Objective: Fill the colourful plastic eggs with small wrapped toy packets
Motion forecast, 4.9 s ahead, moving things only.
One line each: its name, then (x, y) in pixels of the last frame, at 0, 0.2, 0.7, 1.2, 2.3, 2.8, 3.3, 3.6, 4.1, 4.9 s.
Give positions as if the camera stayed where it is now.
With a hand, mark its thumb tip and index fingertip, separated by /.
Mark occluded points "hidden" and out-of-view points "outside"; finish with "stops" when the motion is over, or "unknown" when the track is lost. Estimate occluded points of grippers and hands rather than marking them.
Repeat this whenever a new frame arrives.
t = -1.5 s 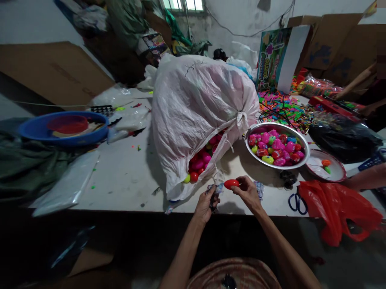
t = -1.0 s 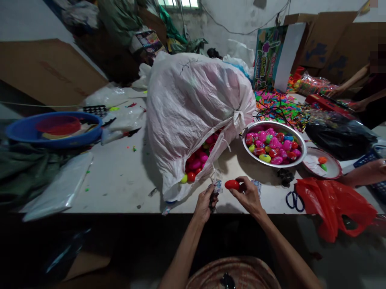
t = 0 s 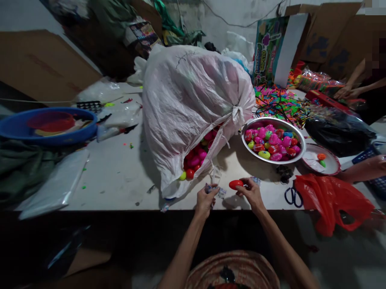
bunch of small printed wrappers: (213, 192) (215, 191) (216, 192) (217, 190) (218, 195) (218, 193) (219, 192) (222, 191) (225, 191) (190, 197)
red plastic egg: (236, 185) (235, 184) (226, 188) (232, 181) (229, 184) (232, 185) (228, 184) (228, 180) (232, 178) hidden
left hand: (220, 187)/(217, 186) (223, 188)/(221, 185) (223, 185)/(222, 184) (219, 184)/(220, 190) (224, 188)/(222, 187) (218, 182)/(219, 189) (225, 183)/(224, 179) (226, 180)/(226, 179) (229, 178)/(229, 181) (197, 186)/(195, 187)
right hand: (237, 185)/(240, 181) (236, 186)/(238, 182) (230, 189)/(230, 186) (234, 181)/(236, 180) (230, 182)/(232, 181) (231, 187)/(235, 182) (230, 189)/(232, 185) (230, 186)/(233, 182) (233, 182)/(231, 173) (201, 159)/(196, 151)

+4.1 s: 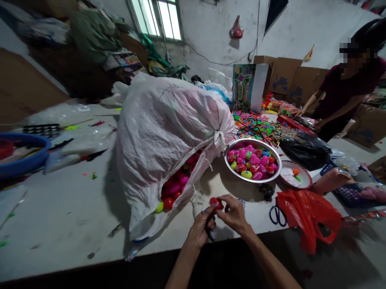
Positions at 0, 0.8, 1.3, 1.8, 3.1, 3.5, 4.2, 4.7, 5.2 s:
bunch of small printed wrappers: (209, 221) (168, 234) (186, 230) (198, 228) (202, 227) (205, 224) (176, 237) (163, 240) (195, 226)
pink plastic egg: hidden hidden (198, 212) (207, 208) (210, 214) (212, 211) hidden hidden hidden
pink plastic egg: hidden hidden hidden hidden hidden hidden hidden (177, 194) (203, 214)
left hand: (213, 205)/(213, 209) (177, 219)/(175, 220) (189, 215)/(187, 218) (204, 218)/(201, 222) (209, 214)/(209, 218) (213, 213)/(211, 219) (180, 222)/(179, 224) (171, 226)/(166, 227) (202, 215)/(197, 213)
right hand: (217, 208)/(215, 199) (182, 186)/(177, 178) (201, 215)/(200, 211) (210, 209)/(208, 206) (210, 221)/(215, 210) (211, 220)/(210, 208) (182, 195)/(180, 193) (171, 199)/(178, 191) (203, 218)/(206, 213)

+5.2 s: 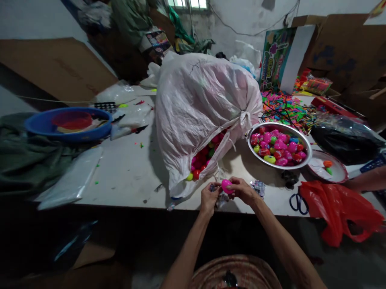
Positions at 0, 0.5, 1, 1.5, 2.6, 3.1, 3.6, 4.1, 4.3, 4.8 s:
bunch of small printed wrappers: (218, 195) (223, 194) (223, 193) (224, 194) (229, 199) (208, 199) (187, 202) (208, 195) (217, 194) (220, 193)
pink plastic egg: (227, 186) (233, 185) (236, 187) (232, 186) (242, 175) hidden hidden hidden hidden hidden
red plastic egg: hidden hidden hidden hidden hidden hidden hidden (218, 185) (228, 183) (232, 184)
left hand: (225, 187)/(220, 185) (227, 188)/(224, 188) (223, 182)/(222, 191) (230, 184)/(230, 186) (232, 182)/(234, 184) (212, 189)/(210, 192) (193, 196)/(191, 194) (214, 190)/(212, 192) (220, 187)/(218, 190) (224, 190)/(222, 193)
right hand: (227, 189)/(228, 186) (231, 187)/(235, 184) (233, 190)/(236, 187) (234, 191)/(238, 178) (242, 179)/(243, 169) (236, 149)/(236, 146) (196, 176)/(196, 170) (219, 193)/(217, 184) (226, 186)/(225, 181) (231, 185)/(230, 176)

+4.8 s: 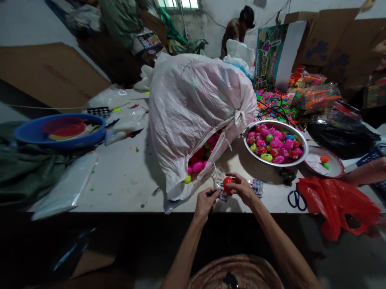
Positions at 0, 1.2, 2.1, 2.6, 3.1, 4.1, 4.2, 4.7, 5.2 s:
bunch of small printed wrappers: (218, 193) (221, 194) (218, 197) (196, 202) (209, 197) (219, 194) (219, 194) (223, 197) (223, 197)
pink plastic egg: (197, 167) (197, 167) (197, 167) (205, 175) (214, 185) (230, 185) stops
left hand: (221, 191)/(220, 194) (227, 185)/(227, 188) (219, 189)/(217, 186) (196, 192)/(194, 190) (213, 189)/(212, 191) (219, 184)/(219, 194) (220, 184)/(221, 194) (230, 185)/(227, 189) (232, 188)/(229, 189)
right hand: (228, 185)/(227, 177) (230, 192)/(234, 188) (263, 136)/(267, 127) (195, 168)/(193, 164) (215, 188)/(217, 184) (230, 188)/(230, 180) (231, 188)/(228, 180) (229, 192)/(235, 187) (231, 194)/(228, 181)

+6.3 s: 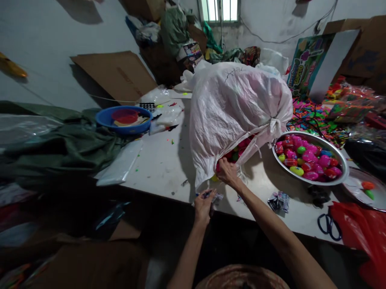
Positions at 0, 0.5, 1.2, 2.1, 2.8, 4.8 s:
bunch of small printed wrappers: (213, 199) (229, 197) (239, 196) (246, 196) (253, 198) (258, 191)
pink plastic egg: hidden (245, 189) (255, 189) (253, 186) (260, 187) hidden
pink plastic egg: hidden (219, 167) (219, 167) (219, 167) (219, 167) (278, 189)
left hand: (217, 190)/(214, 190) (236, 186)/(235, 190) (241, 186)/(241, 195) (253, 187)/(248, 193) (261, 189)/(257, 192) (274, 183)/(272, 184)
right hand: (220, 172)/(220, 166) (244, 190)/(243, 184) (253, 191)/(258, 186) (257, 194)/(259, 191) (263, 192)/(264, 183) (282, 184)/(278, 184)

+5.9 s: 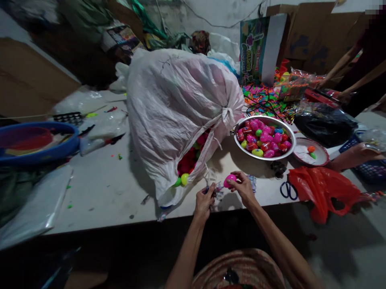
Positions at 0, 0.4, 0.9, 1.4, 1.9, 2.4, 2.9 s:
pink plastic egg: (230, 181) (229, 181) (235, 180) (222, 182) stops
right hand: (228, 181)/(230, 174) (228, 185)/(230, 178) (231, 187)/(235, 182) (226, 189)/(227, 184) (223, 189)/(226, 183) (224, 191)/(228, 187) (224, 189)/(227, 183)

